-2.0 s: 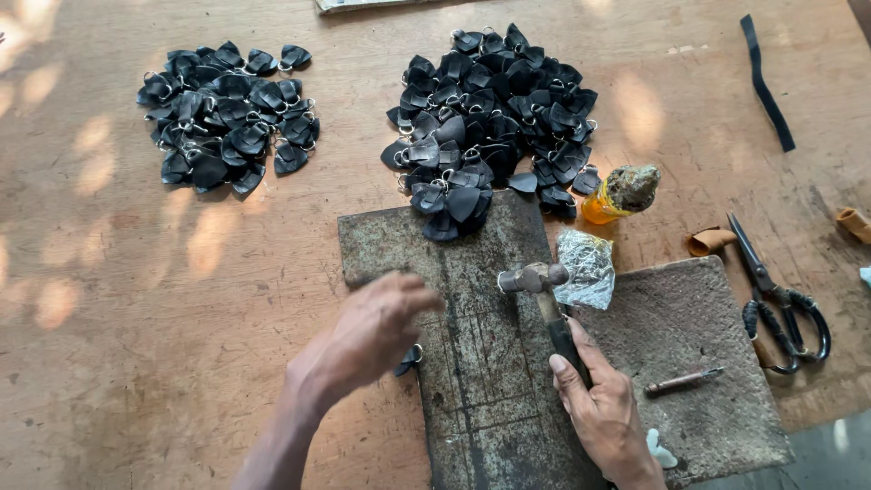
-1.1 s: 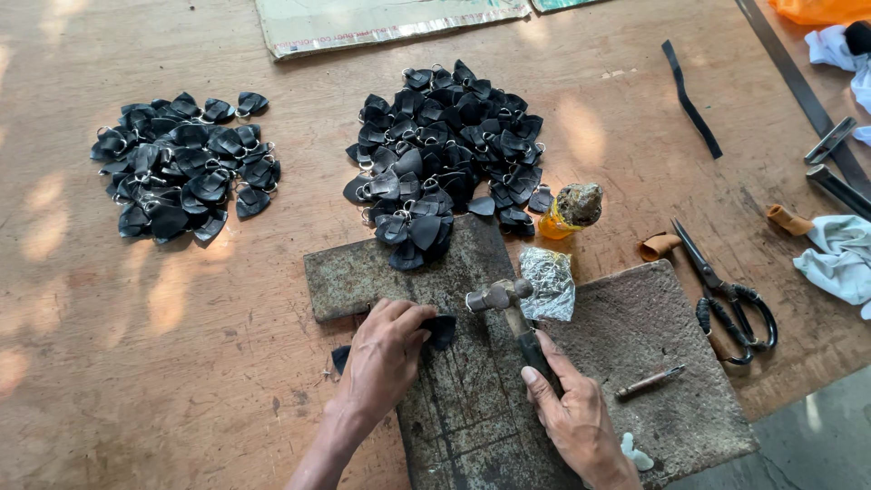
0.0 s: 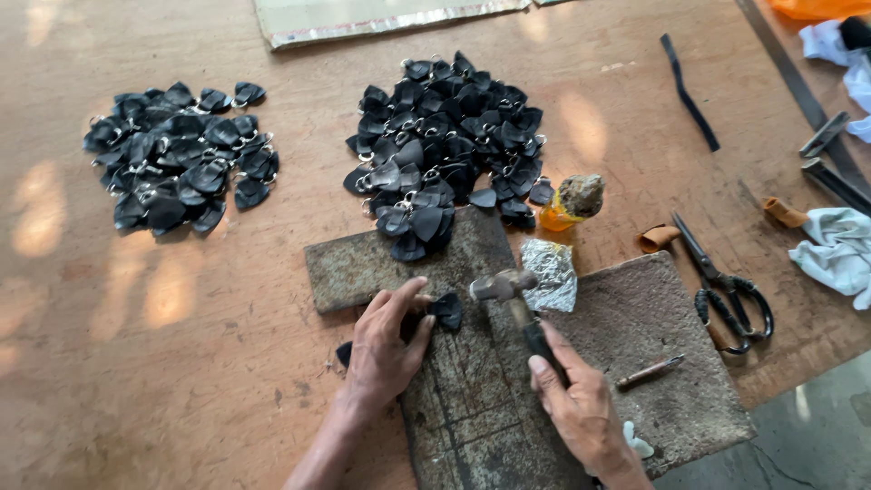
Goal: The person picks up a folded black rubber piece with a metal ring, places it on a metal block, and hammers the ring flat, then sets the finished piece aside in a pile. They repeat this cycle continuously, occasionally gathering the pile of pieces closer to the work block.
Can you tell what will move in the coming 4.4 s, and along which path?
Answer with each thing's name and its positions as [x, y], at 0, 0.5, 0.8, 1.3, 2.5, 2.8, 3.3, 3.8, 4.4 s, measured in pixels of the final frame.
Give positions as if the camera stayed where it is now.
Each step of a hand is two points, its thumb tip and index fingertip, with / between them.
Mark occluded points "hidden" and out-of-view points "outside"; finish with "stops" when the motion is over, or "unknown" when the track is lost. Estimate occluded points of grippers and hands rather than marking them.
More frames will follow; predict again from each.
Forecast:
ball-peen hammer: [521, 314] [452, 349] [557, 349] [567, 351] [509, 350] [509, 353] stops
black rubber piece with ring: [445, 310] [399, 333] [404, 340] [407, 340] hidden hidden hidden hidden hidden
black rubber piece with ring: [344, 354] [344, 354] [344, 354] [344, 354] [353, 371] [355, 376] [362, 337] [424, 352] [445, 328]
left hand: [427, 319]/[420, 276] [389, 341]/[371, 301] [395, 346]/[376, 308] [397, 349]/[377, 310] [375, 413]/[377, 383] [374, 405]/[356, 367] [359, 363]/[362, 342] [427, 367]/[426, 346] [428, 368]/[434, 355]
right hand: [534, 366]/[536, 320] [470, 389]/[474, 345] [546, 409]/[566, 360] [524, 396]/[538, 347] [523, 403]/[526, 360] [521, 405]/[525, 360] [519, 408]/[525, 362] stops

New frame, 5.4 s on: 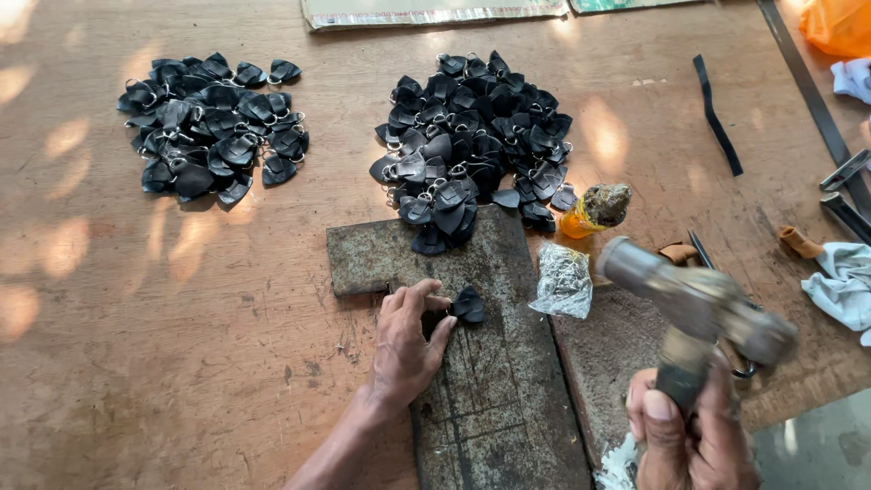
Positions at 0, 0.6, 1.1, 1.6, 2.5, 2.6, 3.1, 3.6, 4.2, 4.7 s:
ball-peen hammer: [689, 340] [626, 353] [536, 322] [543, 311] stops
black rubber piece with ring: [467, 305] [471, 303] [472, 267] [472, 169] hidden hidden hidden hidden hidden hidden
left hand: [451, 321]/[437, 283] [455, 315]/[436, 275] [456, 282]/[448, 256] [484, 209]/[467, 179] [507, 148]/[502, 128] [542, 172]/[538, 161] [513, 144]/[500, 123] [485, 120]/[495, 103] [496, 59]/[493, 68] [515, 239]/[464, 149]
right hand: [647, 399]/[673, 340] [598, 376]/[630, 320] [550, 373]/[555, 331] [560, 358]/[562, 322] [562, 353]/[565, 312] [563, 352]/[565, 312] [557, 351]/[565, 315] [552, 349]/[562, 314] [551, 347]/[561, 313] [550, 349]/[561, 323]

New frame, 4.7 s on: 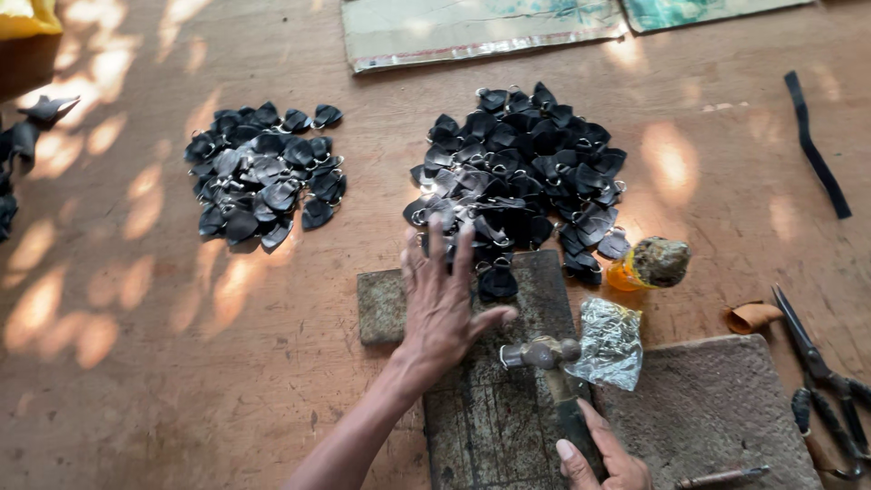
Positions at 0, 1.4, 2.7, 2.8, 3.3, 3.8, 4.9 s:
ball-peen hammer: [557, 385] [555, 388] [556, 390] [557, 389] [552, 388] [554, 387] [486, 412]
large pile of black ringed pieces: [517, 180] [517, 180] [517, 180] [517, 180] [517, 180] [517, 180] [547, 164]
left hand: [519, 320]/[465, 224] [516, 162]/[510, 163] [583, 287]/[584, 248] [591, 296]/[594, 262] [564, 232]/[590, 201] [580, 168]/[598, 176] [556, 250]/[508, 118]
right hand: [561, 435]/[579, 403] [562, 444]/[579, 404] [561, 443]/[577, 405] [561, 445]/[578, 405] [561, 445]/[580, 403] [561, 441]/[579, 401] [511, 456]/[491, 410]

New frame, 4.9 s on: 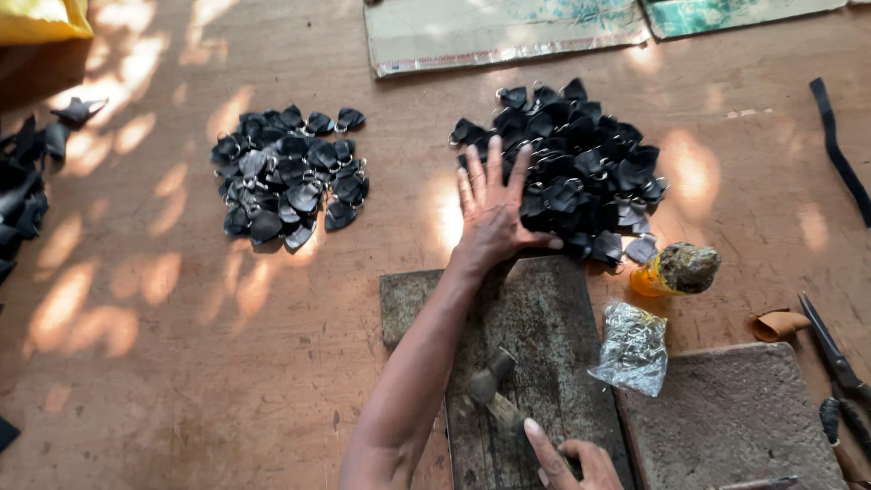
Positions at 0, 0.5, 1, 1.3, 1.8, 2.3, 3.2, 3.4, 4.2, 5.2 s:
ball-peen hammer: [506, 412] [501, 372] [501, 372] [501, 372] [501, 372] [501, 372] [501, 372] [501, 372] [501, 372] [567, 395]
small pile of black ringed pieces: [287, 177] [287, 177] [287, 177] [283, 165] [283, 251] [314, 329] [308, 367] [315, 402] [338, 440] [338, 440]
large pile of black ringed pieces: [565, 169] [569, 166] [577, 148] stops
black rubber piece with ring: hidden hidden hidden hidden hidden hidden hidden hidden [359, 347] [483, 361]
black rubber piece with ring: [350, 120] [350, 120] [350, 120] [350, 120] [350, 120] [350, 120] [320, 254] [327, 282] hidden hidden
left hand: [580, 253]/[535, 123] [507, 146]/[453, 98] [273, 131]/[237, 91] [255, 105]/[234, 67] [252, 204]/[233, 165] [273, 290]/[245, 250] [290, 338]/[257, 293] [303, 373]/[272, 322] [364, 353]/[359, 314] [469, 363]/[467, 341]
right hand: [532, 456]/[512, 410] [525, 391]/[521, 354] [272, 176]/[294, 127] [192, 107]/[216, 55] [213, 207]/[223, 168] [230, 190]/[252, 166] [281, 311]/[282, 265] [289, 347]/[295, 294] [538, 474]/[559, 406] [571, 441]/[578, 404]

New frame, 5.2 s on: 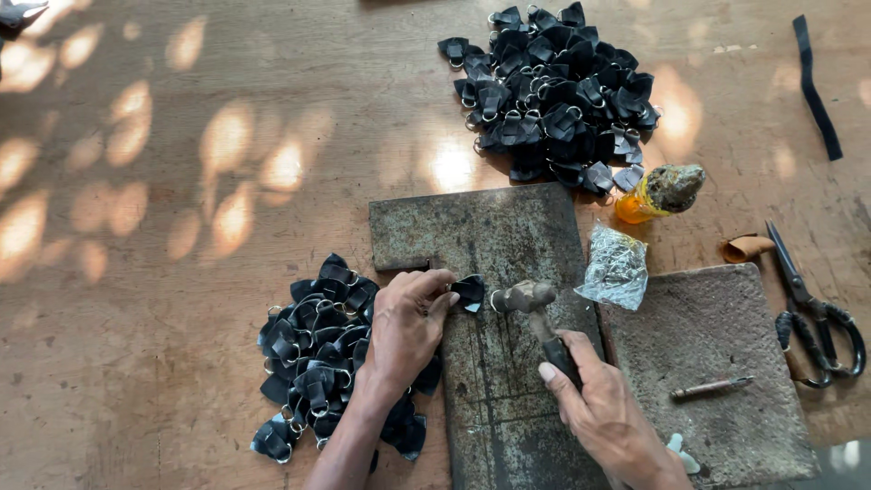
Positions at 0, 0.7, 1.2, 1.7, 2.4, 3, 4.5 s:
ball-peen hammer: [540, 327] [576, 313] [608, 313] [632, 311] [551, 322] [559, 316] [550, 312]
small pile of black ringed pieces: [340, 357] [340, 357] [340, 357] [340, 357] [340, 357] [340, 357] [278, 257]
left hand: [454, 297]/[451, 277] [458, 302]/[455, 285] [456, 298]/[452, 283] [456, 300]/[451, 283] [457, 301]/[451, 293] [435, 361]/[375, 308] [311, 337]/[257, 250]
right hand: [544, 362]/[550, 333] [580, 369]/[579, 315] [606, 373]/[607, 333] [614, 357]/[614, 315] [551, 358]/[557, 317] [553, 348]/[562, 309] [346, 314]/[324, 257]

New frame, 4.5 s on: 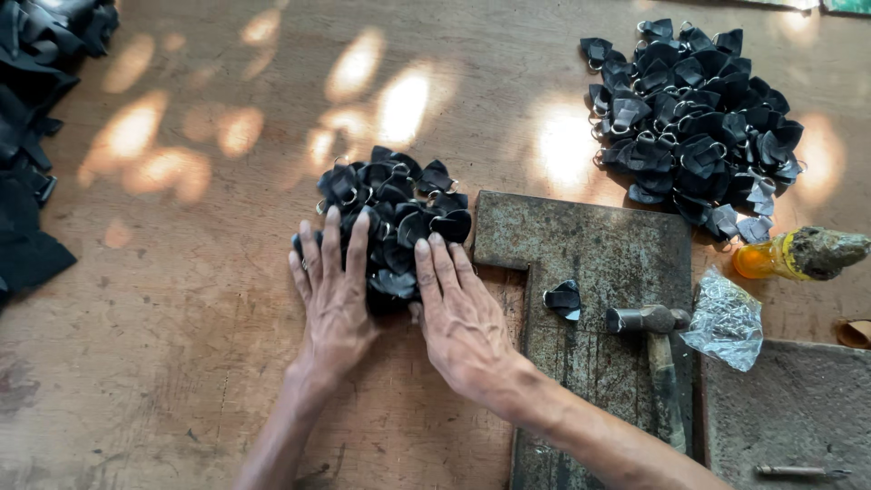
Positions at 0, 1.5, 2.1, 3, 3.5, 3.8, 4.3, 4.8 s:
ball-peen hammer: [660, 357] [666, 363] [625, 351] [646, 362] [619, 332] [843, 375] [813, 366] [646, 317]
small pile of black ringed pieces: [385, 229] [399, 213] stops
black rubber piece with ring: [563, 299] [574, 324] [485, 412] stops
black rubber piece with ring: hidden [470, 291] [473, 292] [567, 293] [569, 293] [570, 295] [572, 297] [488, 386]
left hand: [382, 314]/[360, 216] [548, 333]/[548, 321] [439, 314]/[461, 284] [553, 309]/[549, 259] [552, 304]/[537, 265] [549, 305]/[534, 266] [548, 304]/[530, 263] [466, 393]/[481, 374]
right hand: [429, 302]/[425, 240] [643, 392]/[665, 350] [620, 387]/[635, 337] [641, 397]/[648, 341] [624, 368]/[629, 304] [762, 411]/[798, 354] [741, 398]/[787, 334] [641, 360]/[649, 303]

